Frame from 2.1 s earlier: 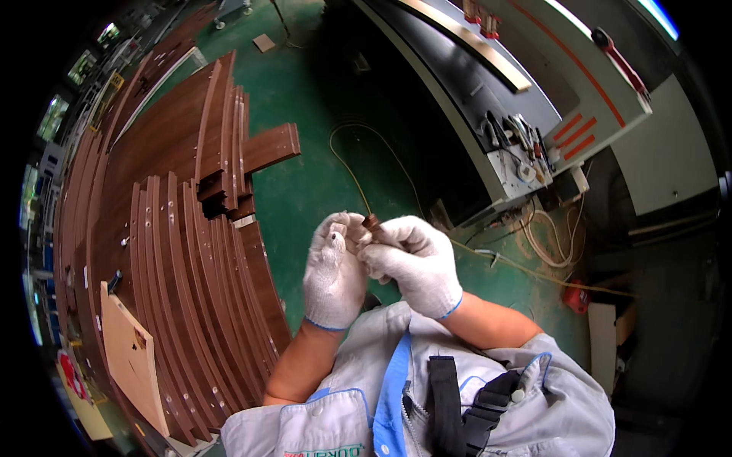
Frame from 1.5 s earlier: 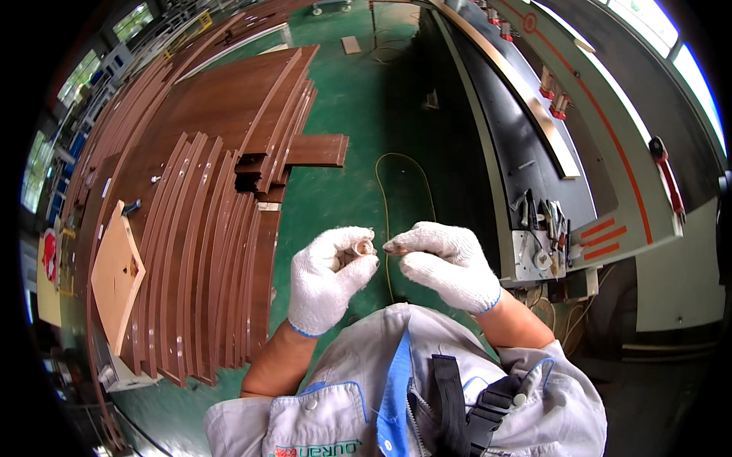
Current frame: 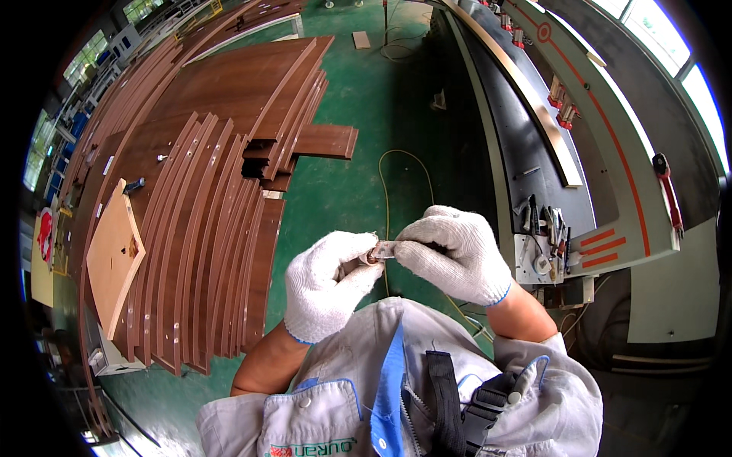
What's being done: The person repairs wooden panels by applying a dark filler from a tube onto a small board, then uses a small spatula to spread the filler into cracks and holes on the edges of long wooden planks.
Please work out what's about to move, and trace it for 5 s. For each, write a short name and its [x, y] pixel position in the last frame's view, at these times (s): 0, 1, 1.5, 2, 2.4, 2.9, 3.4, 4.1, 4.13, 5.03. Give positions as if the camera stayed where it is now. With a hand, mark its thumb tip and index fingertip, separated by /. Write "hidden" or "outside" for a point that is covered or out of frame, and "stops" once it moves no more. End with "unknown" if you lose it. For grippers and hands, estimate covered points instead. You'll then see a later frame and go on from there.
small vial of brown filler: [371, 256] [365, 256] [366, 264] [372, 249] [387, 246] [375, 250] [308, 269] [91, 266] [96, 261] [101, 279]
small flat metal spatula blade: [388, 249] [383, 255] [383, 261] [411, 245] [402, 248] [397, 250] [375, 250] [185, 227] [181, 224] [150, 278]
left hand: [372, 270]/[371, 242] [365, 262]/[361, 246] [375, 277]/[371, 251] [376, 263]/[371, 236] [384, 261]/[379, 234] [375, 263]/[371, 240] [316, 280]/[305, 266] [96, 273]/[91, 266] [99, 269]/[93, 261] [104, 289]/[99, 279]
right hand: [402, 255]/[404, 246] [400, 264]/[409, 254] [401, 266]/[399, 261] [414, 238]/[407, 263] [406, 237]/[405, 258] [412, 250]/[412, 254] [382, 263]/[380, 256] [199, 238]/[195, 221] [192, 235]/[188, 217] [175, 274]/[143, 277]

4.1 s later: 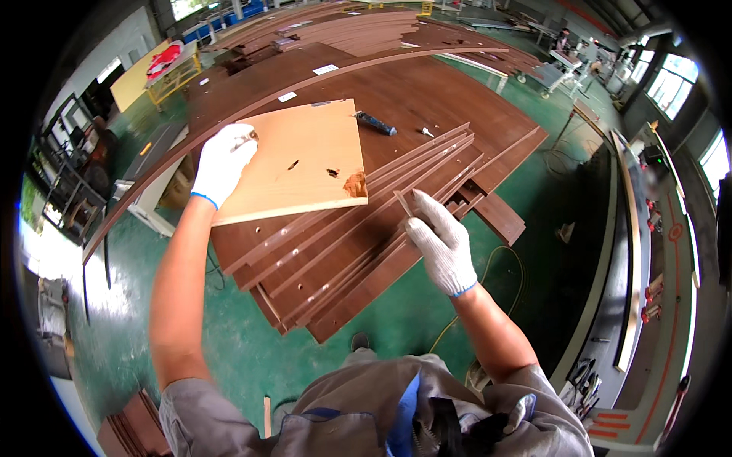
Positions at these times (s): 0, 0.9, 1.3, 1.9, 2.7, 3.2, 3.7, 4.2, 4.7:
small vial of brown filler: [253, 136] [241, 155] [243, 155] [244, 154] [250, 149] [249, 149] [249, 150] [245, 152] [347, 237]
small flat metal spatula blade: [404, 205] [335, 220] [371, 217] [376, 225] [340, 206] [341, 234] [334, 221] [362, 187] [388, 238]
left hand: [249, 145]/[248, 132] [238, 166]/[239, 152] [238, 168]/[241, 153] [241, 167]/[242, 151] [244, 159]/[247, 149] [245, 159]/[247, 149] [244, 160]/[246, 150] [243, 163]/[243, 149] [349, 252]/[342, 223]
right hand: [412, 224]/[412, 204] [367, 241]/[337, 215] [395, 237]/[377, 216] [396, 247]/[382, 225] [361, 220]/[355, 210] [360, 235]/[356, 226] [351, 224]/[348, 219] [385, 190]/[363, 189] [410, 258]/[403, 232]

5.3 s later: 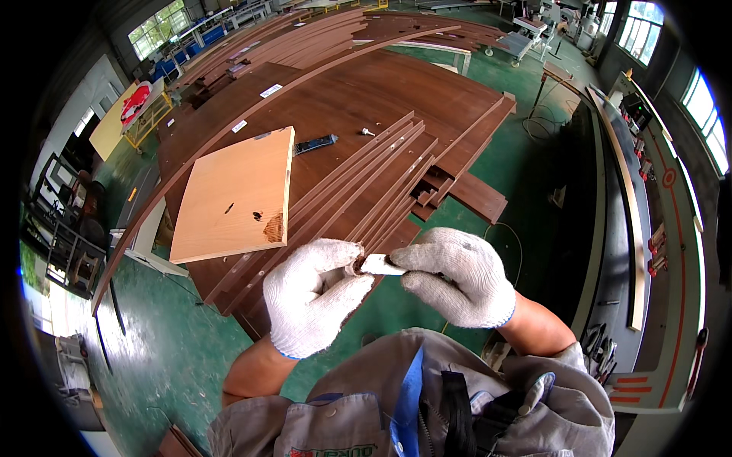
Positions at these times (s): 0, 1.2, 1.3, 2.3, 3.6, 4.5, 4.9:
small vial of brown filler: [356, 266] [357, 257] [360, 259] [359, 275] [362, 260] [370, 261] [370, 262]
small flat metal spatula blade: [382, 266] [384, 254] [384, 254] [376, 277] [401, 261] [399, 272] [427, 233]
left hand: [364, 280]/[351, 252] [361, 271]/[352, 249] [364, 274]/[357, 252] [373, 283]/[361, 258] [365, 271]/[356, 248] [371, 270]/[363, 252] [375, 271]/[368, 253]
right hand: [408, 286]/[397, 260] [408, 268]/[407, 246] [407, 267]/[406, 253] [398, 282]/[397, 271] [424, 273]/[423, 263] [422, 284]/[421, 272] [440, 251]/[438, 235]

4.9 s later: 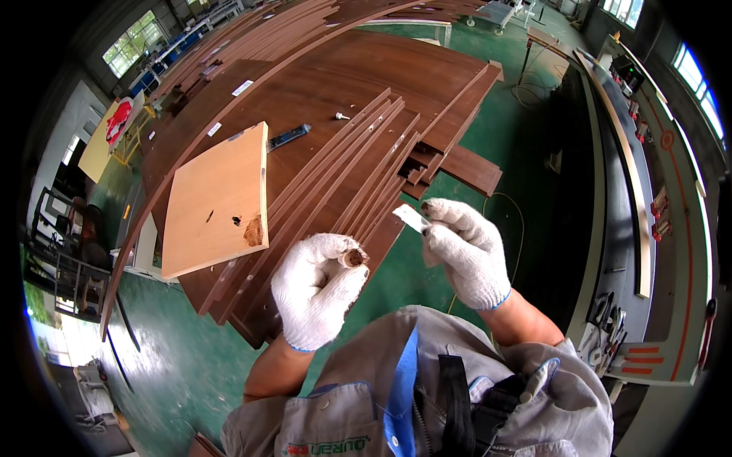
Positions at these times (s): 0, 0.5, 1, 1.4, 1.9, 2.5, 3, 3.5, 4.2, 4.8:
small vial of brown filler: [352, 258] [363, 254] [374, 250] [450, 305] [557, 326] [586, 309] [589, 332] [590, 344] [599, 344] [599, 344]
small flat metal spatula blade: [412, 219] [390, 264] [400, 279] [487, 301] [586, 320] [602, 319] [576, 355] [586, 348] [603, 335] [604, 335]
small round vial cap: hidden hidden hidden [459, 312] [571, 328] [593, 313] hidden hidden hidden hidden
left hand: [359, 267]/[349, 250] [333, 232]/[341, 214] [375, 264]/[379, 241] [455, 312]/[451, 295] [557, 337]/[566, 317] [580, 321]/[591, 304] [545, 315]/[542, 316] [575, 339]/[570, 340] [607, 281]/[602, 302] [618, 297]/[606, 310]
right hand: [427, 238]/[424, 220] [385, 281]/[378, 278] [390, 293]/[388, 283] [472, 317]/[467, 306] [578, 333]/[572, 332] [592, 321]/[594, 309] [573, 353]/[567, 355] [589, 352]/[582, 351] [601, 348]/[598, 344] [602, 349]/[596, 346]

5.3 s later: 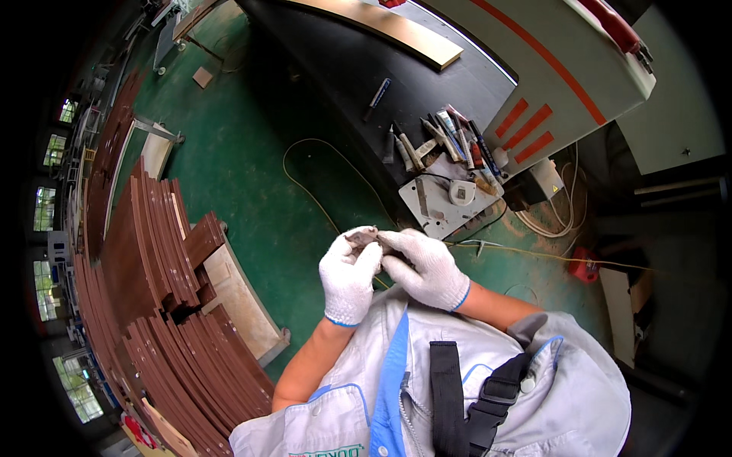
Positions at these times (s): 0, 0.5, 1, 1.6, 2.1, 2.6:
small flat metal spatula blade: [361, 239] [412, 228] hidden hidden hidden hidden
dark blue filler tube: [147, 395] [147, 395] [147, 395] [147, 395] [147, 395] [148, 377]
left hand: [375, 244]/[374, 232] [300, 213]/[322, 231] [312, 281]/[332, 291] [232, 442]/[237, 430] outside [152, 383]/[149, 379]
right hand: [391, 261]/[380, 239] [421, 248]/[421, 248] [447, 205]/[444, 195] [261, 303]/[257, 297] [140, 374]/[137, 368] [151, 364]/[150, 358]

